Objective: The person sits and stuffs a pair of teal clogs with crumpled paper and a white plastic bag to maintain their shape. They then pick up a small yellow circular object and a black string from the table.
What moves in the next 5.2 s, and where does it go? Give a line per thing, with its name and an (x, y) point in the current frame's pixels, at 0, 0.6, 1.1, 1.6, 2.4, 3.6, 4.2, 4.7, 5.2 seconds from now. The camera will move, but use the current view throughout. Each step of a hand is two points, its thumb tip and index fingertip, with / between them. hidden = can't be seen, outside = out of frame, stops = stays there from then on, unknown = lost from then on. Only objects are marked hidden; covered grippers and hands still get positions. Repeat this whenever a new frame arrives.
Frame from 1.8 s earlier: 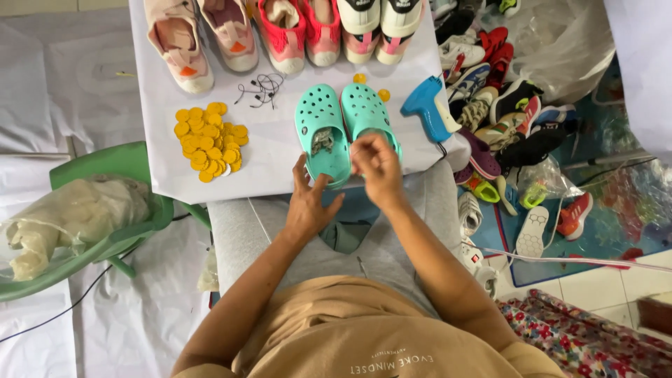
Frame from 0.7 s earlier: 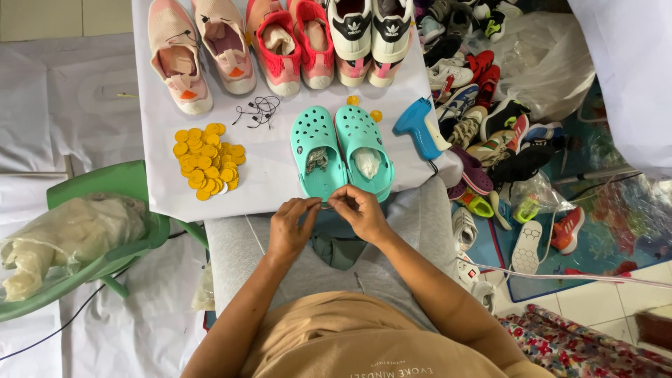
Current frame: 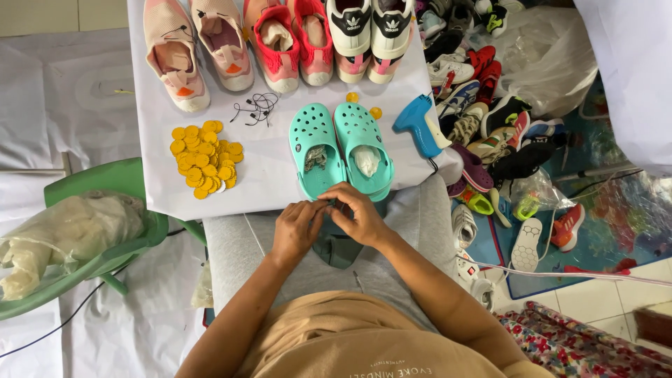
teal clog with crumpled paper stuffing: (316, 148) (316, 148) (316, 148) (316, 148) (316, 153) (300, 138) stops
teal clog with white stuffing: (363, 150) (363, 150) (363, 150) (363, 150) (363, 150) (444, 135) (416, 148) (385, 158) (366, 163)
thin black string: (327, 205) (329, 196) (334, 186) (322, 174) (329, 163) hidden hidden hidden hidden
small yellow round tag: hidden hidden hidden hidden hidden (352, 110) (349, 106) (347, 103) (341, 140)
left hand: (324, 207)/(326, 203) (319, 201)/(322, 199) (320, 189)/(322, 187) (319, 176)/(319, 172) (323, 170)/(311, 139) (285, 157)/(294, 127) (346, 120)/(352, 113) (343, 103)/(349, 102) (337, 141)/(348, 130)
right hand: (327, 207)/(320, 197) (338, 195)/(334, 193) (347, 186)/(347, 183) (344, 166)/(344, 149) (340, 167)/(335, 164) (431, 153)/(430, 147) (421, 157)/(420, 160) (400, 165)/(402, 154) (402, 139)/(391, 132)

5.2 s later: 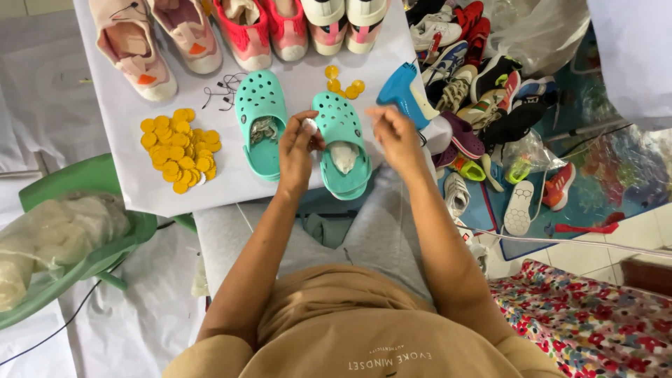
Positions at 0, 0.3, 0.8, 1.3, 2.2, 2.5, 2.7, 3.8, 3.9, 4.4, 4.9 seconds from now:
thin black string: hidden (337, 126) (329, 133) (337, 142) (334, 148) (334, 148) (325, 151) (324, 153) (325, 152) (329, 155) (323, 157)
small yellow round tag: (309, 126) (310, 131) (307, 131) (323, 144) (326, 153) (325, 154) (320, 152) (319, 157) hidden hidden hidden
left hand: (307, 127)/(317, 114) (315, 137)/(314, 123) (299, 124)/(318, 119) (318, 138)/(333, 135) (319, 150)/(332, 143) (318, 150)/(330, 144) (311, 146)/(320, 139) (320, 154)/(325, 143) (321, 155)/(327, 144) (324, 155)/(328, 149) (320, 154)/(320, 157)
right hand: (376, 120)/(365, 113) (354, 118)/(348, 107) (343, 133)/(337, 125) (346, 144)/(335, 150) (334, 153)/(335, 148) (332, 154)/(332, 148) (327, 155)/(326, 154) (328, 154)/(329, 154) (329, 154)/(329, 154) (330, 158)/(329, 158) (325, 161)/(323, 161)

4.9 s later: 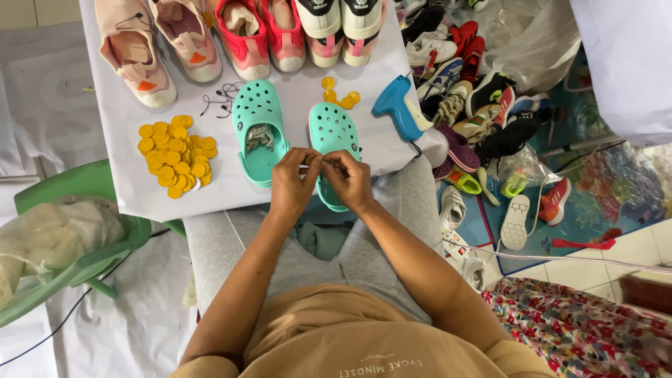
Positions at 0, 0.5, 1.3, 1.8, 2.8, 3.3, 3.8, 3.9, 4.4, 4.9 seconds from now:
small yellow round tag: hidden (319, 155) (317, 161) (316, 168) (314, 170) (313, 172) (313, 172) (313, 172) (315, 170) hidden

